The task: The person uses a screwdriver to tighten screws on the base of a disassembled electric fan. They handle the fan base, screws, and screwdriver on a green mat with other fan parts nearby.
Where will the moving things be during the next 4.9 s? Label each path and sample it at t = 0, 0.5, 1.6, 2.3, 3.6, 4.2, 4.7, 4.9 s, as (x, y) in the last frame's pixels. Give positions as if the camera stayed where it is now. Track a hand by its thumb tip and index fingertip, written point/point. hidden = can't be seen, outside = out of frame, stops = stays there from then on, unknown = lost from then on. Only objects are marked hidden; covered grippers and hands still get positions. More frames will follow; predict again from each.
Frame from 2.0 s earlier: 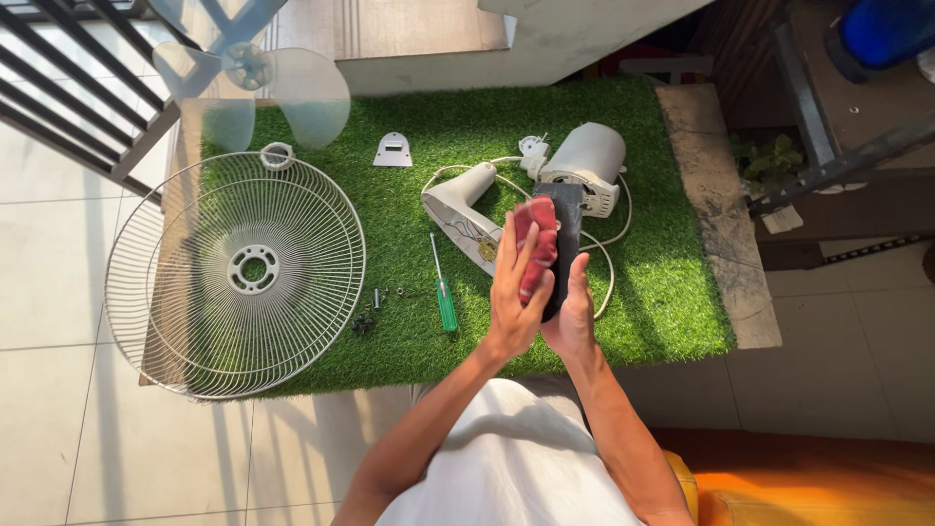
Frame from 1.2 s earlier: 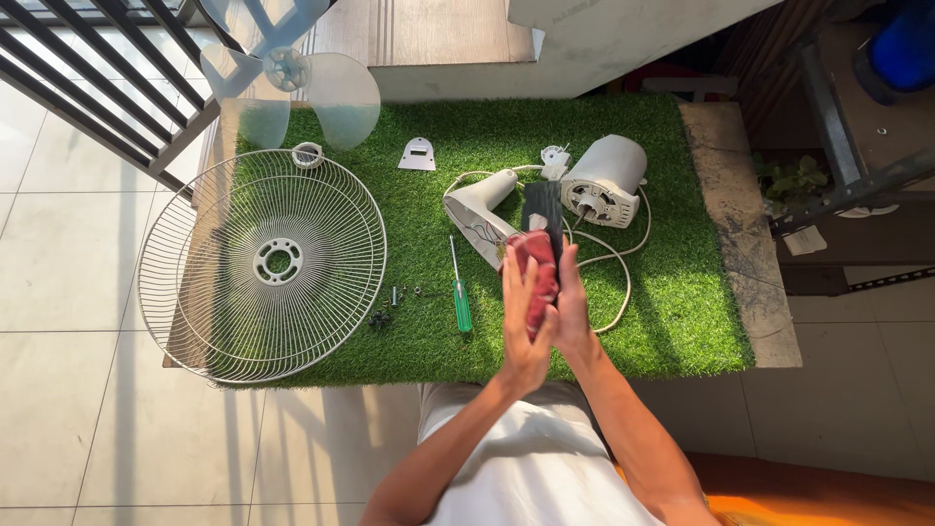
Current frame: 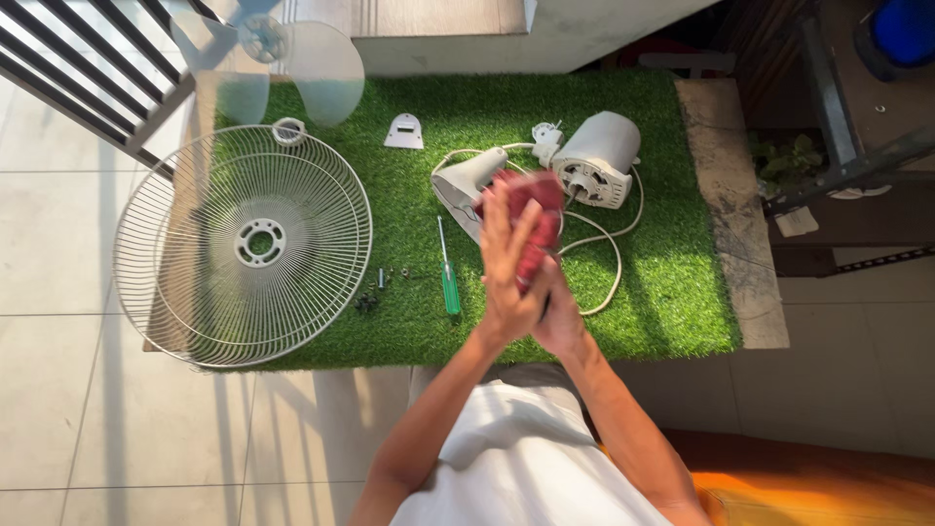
red checked cloth: (532, 222) (572, 268) (580, 240) hidden (599, 273) stops
black base cover plate: hidden (573, 208) (644, 239) (596, 259) (436, 258) (493, 239) (459, 243) (465, 229)
white fan base housing: (465, 187) (465, 187) (465, 187) (465, 187) (487, 199) (532, 194) (508, 185) (503, 182)
left hand: (553, 257)/(534, 204) (596, 313)/(592, 261) (583, 260)/(585, 228) (547, 260)/(564, 255) (424, 276)/(427, 266) (478, 258)/(480, 245) (435, 241)/(447, 237) (439, 229)/(449, 217)
right hand: (552, 257)/(515, 231) (633, 216)/(539, 206) (672, 241)/(641, 227) (613, 258)/(600, 253) (519, 207)/(511, 194) (548, 227)/(532, 219) (538, 200)/(520, 198) (528, 195)/(512, 197)

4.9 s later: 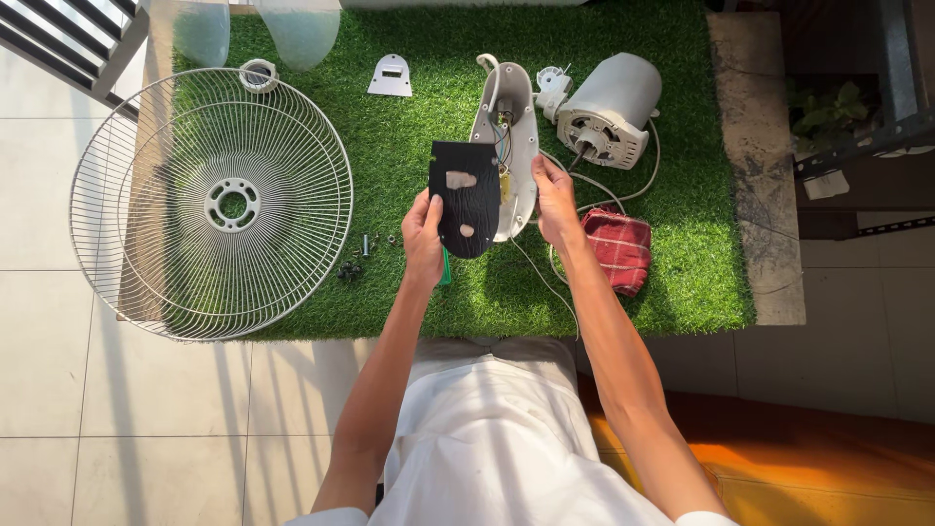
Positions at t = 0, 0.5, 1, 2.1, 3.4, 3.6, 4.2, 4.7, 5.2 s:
black base cover plate: (465, 197) (498, 186) (497, 189) (507, 204) (503, 202) (505, 199) (508, 199) stops
white fan base housing: (508, 149) (499, 160) (497, 161) (509, 172) (504, 172) (509, 173) (512, 170) stops
left hand: (436, 198)/(447, 183) (468, 182)/(478, 174) (470, 186)/(470, 175) (486, 205)/(468, 170) (489, 203)/(470, 169) (497, 213)/(471, 172) (501, 212)/(477, 167) (504, 206)/(478, 160) (501, 205)/(477, 160)
right hand: (538, 158)/(519, 157) (527, 171)/(517, 159) (528, 175)/(519, 162) (550, 188)/(522, 191) (525, 196)/(513, 187) (527, 194)/(516, 185) (524, 197)/(521, 182) (522, 193)/(522, 175) (523, 194)/(517, 182)

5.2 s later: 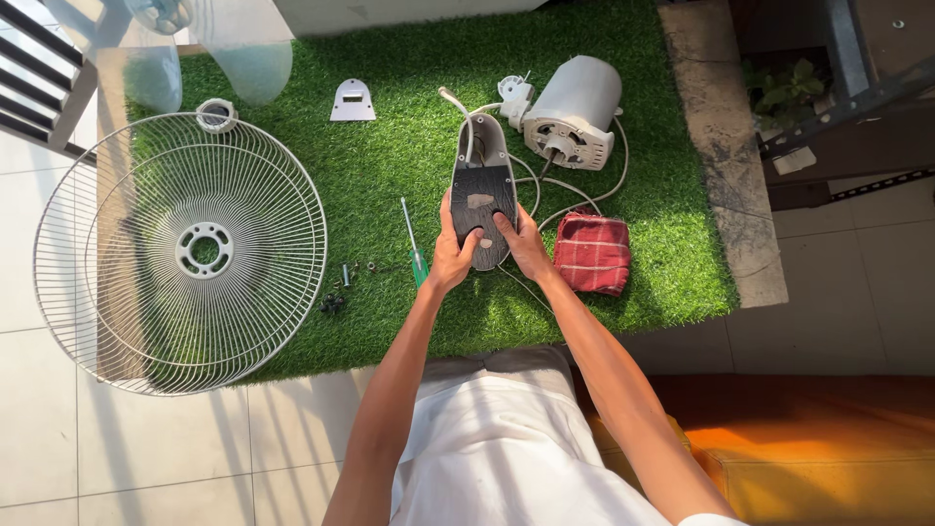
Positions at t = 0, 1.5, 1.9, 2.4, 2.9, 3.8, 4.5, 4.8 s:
left hand: (478, 228)/(449, 186) (468, 247)/(448, 210) (464, 243)/(452, 211) (458, 230)/(451, 210) (461, 233)/(451, 209) (442, 235)/(445, 206) (444, 235)/(443, 218) (445, 228)/(441, 214)
right hand: (498, 216)/(492, 202) (498, 219)/(492, 204) (497, 220)/(493, 206) (495, 222)/(494, 204) (494, 221)/(492, 206) (511, 211)/(500, 194) (504, 211)/(495, 189) (510, 209)/(503, 185)

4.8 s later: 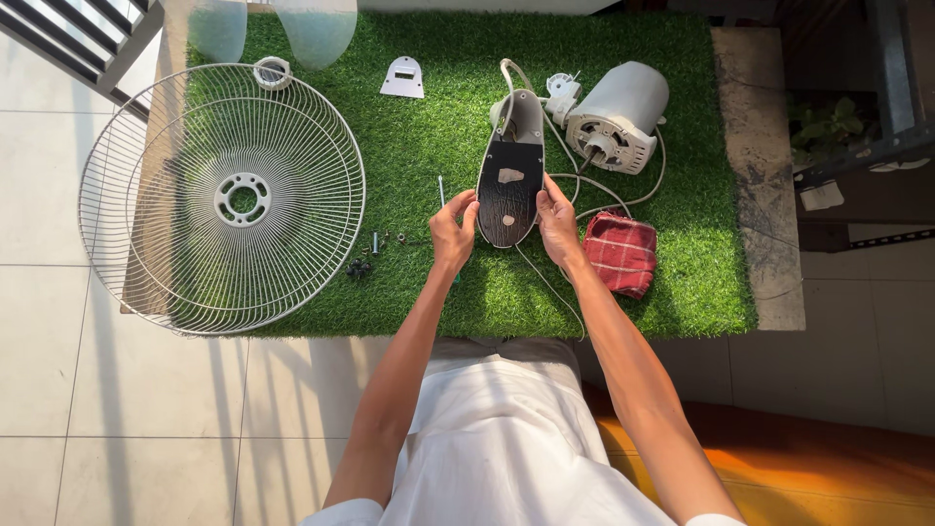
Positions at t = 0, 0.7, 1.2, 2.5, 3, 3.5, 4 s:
green-handled screwdriver: (443, 206) (443, 206) (416, 237) (440, 263) (442, 270) (446, 274) (441, 282)
small black screw: hidden hidden hidden hidden hidden (381, 265) (432, 231)
left hand: (473, 205)/(470, 191) (449, 212)/(450, 199) (365, 251)/(363, 242) (361, 275)/(356, 267) (366, 273)/(355, 266) (383, 269)/(381, 261) (427, 238)/(430, 230)
right hand: (542, 193)/(535, 171) (554, 194)/(558, 186) (431, 254)/(445, 220) (491, 286)/(494, 255) (491, 291)/(492, 260) (499, 295)/(492, 269) (501, 310)/(495, 280)

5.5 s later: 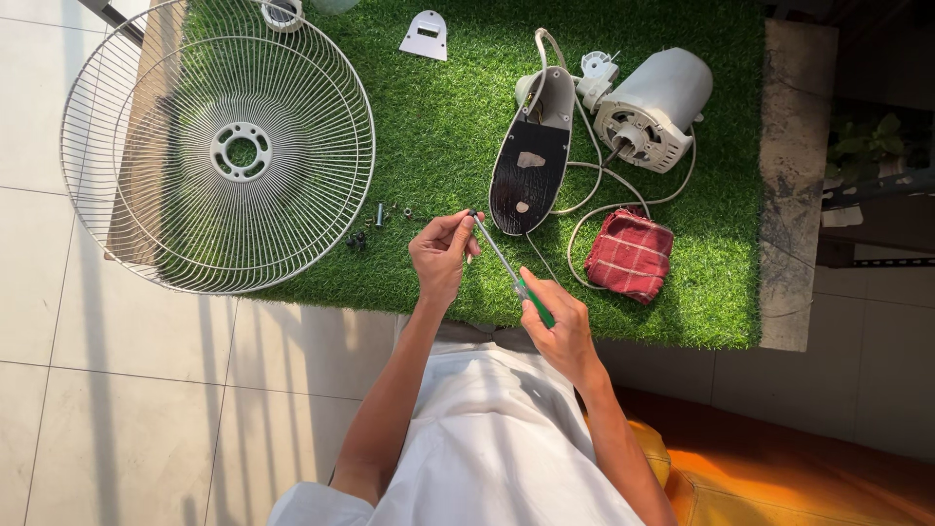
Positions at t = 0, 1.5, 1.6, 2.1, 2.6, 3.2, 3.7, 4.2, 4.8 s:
green-handled screwdriver: (522, 286) (563, 287) (562, 287) (560, 280) (563, 251) (575, 256) (574, 254) (573, 257) (571, 247)
small black screw: (472, 213) (542, 224) (541, 223) (541, 219) (539, 214) stops
left hand: (468, 221)/(470, 212) (523, 214)/(500, 170) (521, 215)/(499, 171) (524, 218)/(498, 172) (524, 218)/(497, 172) (527, 217)/(500, 167) (538, 185)/(520, 146) (538, 187)/(517, 151) (537, 189)/(515, 153)
right hand: (526, 304)/(523, 268) (562, 302)/(565, 282) (561, 300)/(564, 280) (560, 292)/(564, 275) (567, 270)/(567, 258) (574, 270)/(585, 253) (581, 276)/(578, 250) (577, 280)/(590, 256) (571, 267)/(591, 253)

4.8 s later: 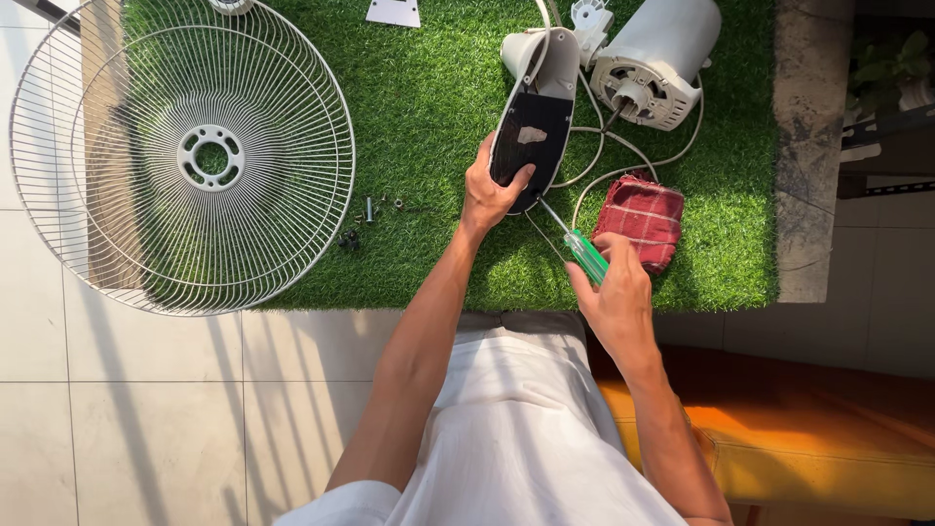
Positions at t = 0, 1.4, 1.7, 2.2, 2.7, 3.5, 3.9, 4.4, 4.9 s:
right hand: (575, 262)/(596, 245) (580, 264)/(599, 233) (578, 256)/(591, 238) (578, 259)/(593, 234) (584, 239)/(601, 232) (582, 236)/(597, 231) (572, 256)/(593, 235) (570, 259)/(597, 245) (579, 259)/(591, 240)

